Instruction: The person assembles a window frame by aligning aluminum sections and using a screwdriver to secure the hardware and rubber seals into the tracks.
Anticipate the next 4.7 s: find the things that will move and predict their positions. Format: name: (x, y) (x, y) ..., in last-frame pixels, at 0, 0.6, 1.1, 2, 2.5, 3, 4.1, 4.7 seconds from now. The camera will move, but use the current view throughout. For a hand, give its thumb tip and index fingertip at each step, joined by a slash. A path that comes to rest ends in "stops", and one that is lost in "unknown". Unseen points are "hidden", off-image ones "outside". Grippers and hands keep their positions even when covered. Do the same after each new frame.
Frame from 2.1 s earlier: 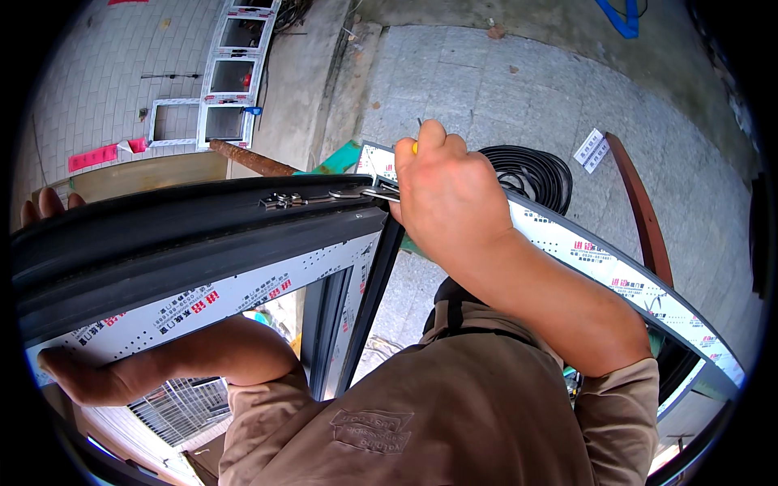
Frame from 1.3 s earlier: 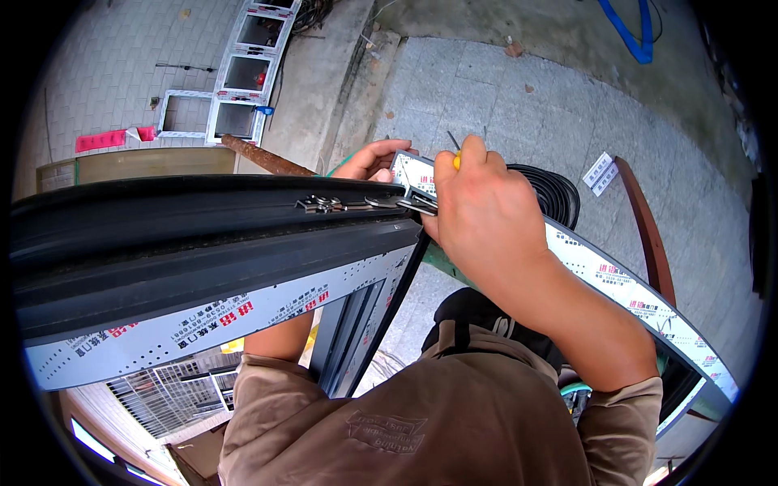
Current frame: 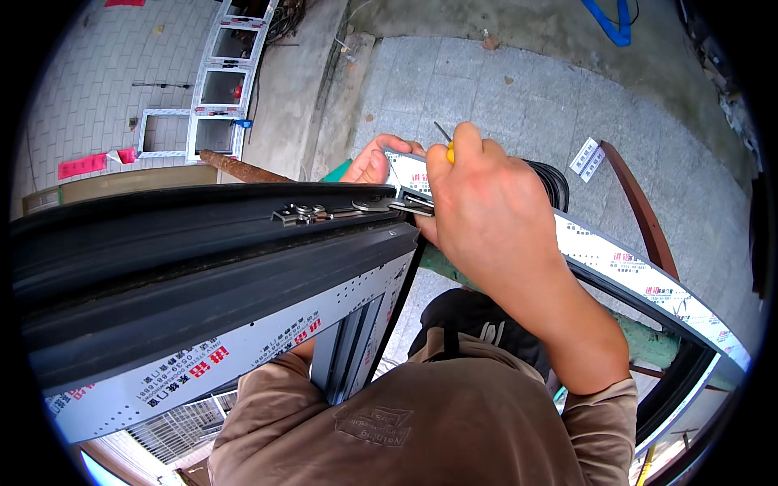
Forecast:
yellow-handled screwdriver: (451, 151) (450, 152) (447, 152) (449, 151) (449, 151) (447, 151) (446, 134) (448, 125)
dark aluminum window sash with printed film: (243, 310) (236, 316) (234, 311) (240, 307) (238, 307) (238, 307) (168, 171) (145, 165)
left hand: (369, 153)/(405, 150) (360, 151)/(397, 147) (356, 150)/(398, 147) (350, 152)/(397, 148) (349, 152)/(398, 147) (356, 149)/(403, 144) (300, 263)/(306, 232) (364, 353)/(312, 320)
right hand: (435, 204)/(451, 177) (432, 210)/(454, 179) (431, 209)/(454, 178) (434, 209)/(453, 182) (441, 188)/(451, 180) (434, 208)/(454, 180) (426, 197)/(446, 156) (427, 196)/(448, 146)

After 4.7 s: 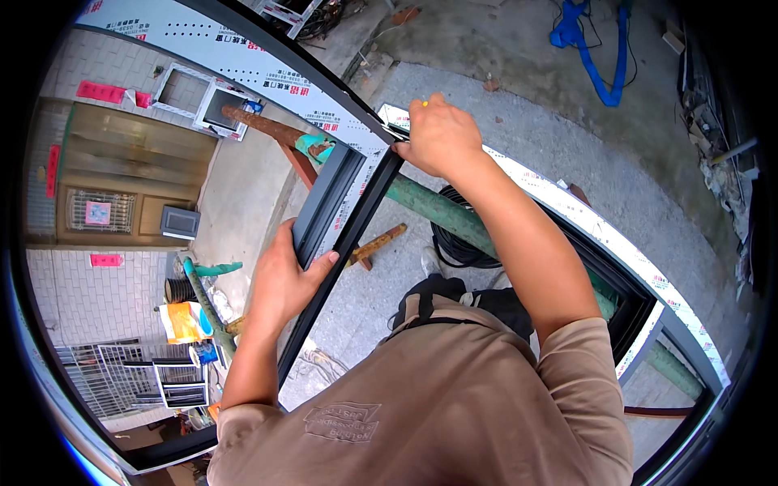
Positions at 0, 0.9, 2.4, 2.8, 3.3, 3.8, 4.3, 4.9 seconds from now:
yellow-handled screwdriver: (425, 104) hidden hidden hidden hidden (502, 128) (491, 202) (461, 228)
dark aluminum window sash with printed film: (231, 63) (249, 90) (250, 101) (248, 90) (249, 74) (252, 65) stops
left hand: (328, 256)/(293, 223) (326, 253)/(292, 233) (309, 250)/(282, 233) (309, 245)/(285, 228) (312, 242)/(284, 223) (320, 227)/(297, 214) (329, 217)/(309, 163) (418, 152)/(434, 119)
right hand: (402, 147)/(423, 120) (393, 143)/(417, 125) (398, 139)/(405, 126) (394, 142)/(395, 117) (393, 140)/(394, 112) (495, 131)/(502, 109) (490, 214)/(500, 192) (453, 243)/(457, 223)

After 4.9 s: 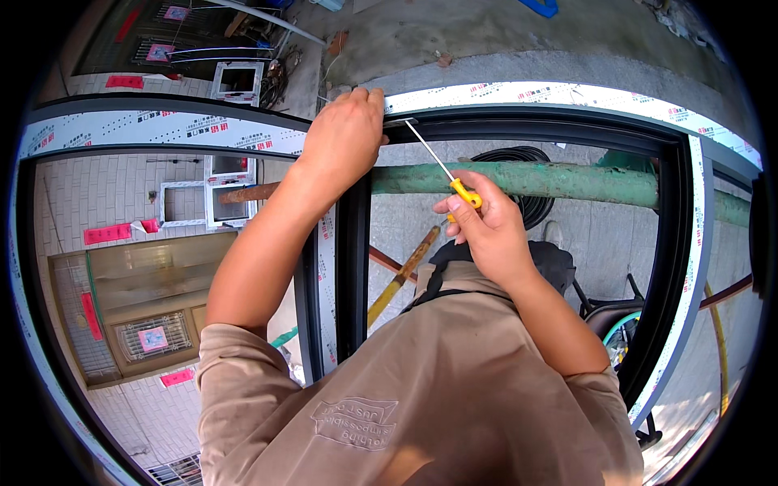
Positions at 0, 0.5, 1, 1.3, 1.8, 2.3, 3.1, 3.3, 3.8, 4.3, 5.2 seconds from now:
yellow-handled screwdriver: (453, 181) (441, 188) (430, 182) (404, 180) (395, 185) (397, 181) (395, 196) (430, 168) outside (422, 42) (407, 87)
left hand: (379, 136)/(375, 99) (390, 123)/(373, 110) (389, 120)/(374, 112) (389, 122)/(373, 113) (385, 123)/(373, 114) (384, 123)/(372, 114) (382, 126)/(371, 114) (385, 123)/(377, 112) (379, 131)/(373, 113) (387, 129)/(382, 115) (394, 120)/(387, 114)
right hand: (451, 199)/(449, 180) (431, 206)/(435, 187) (421, 194)/(427, 181) (395, 199)/(411, 170) (374, 189)/(382, 170) (381, 183)/(385, 169) (383, 200)/(385, 190) (410, 170)/(412, 166) (380, 8)/(391, 8) (423, 51)/(429, 45) (406, 100)/(412, 85)

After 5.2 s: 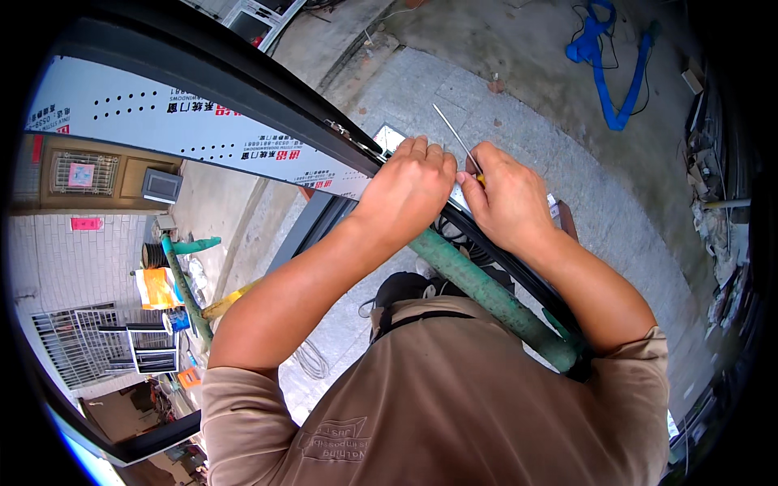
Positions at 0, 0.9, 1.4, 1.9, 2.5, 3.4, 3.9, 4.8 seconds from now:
dark aluminum window sash with printed film: (201, 119) (235, 136) (231, 124) (235, 128) (234, 128) (233, 130) (228, 136) (230, 141)
left hand: (439, 178)/(437, 167) (332, 267)/(314, 231) (323, 268)/(290, 229) stops

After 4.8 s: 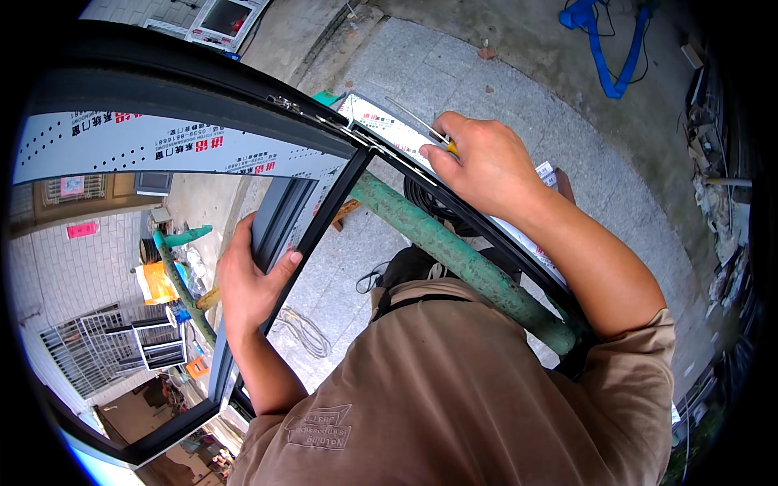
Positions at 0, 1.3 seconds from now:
dark aluminum window sash with printed film: (182, 134) (175, 148)

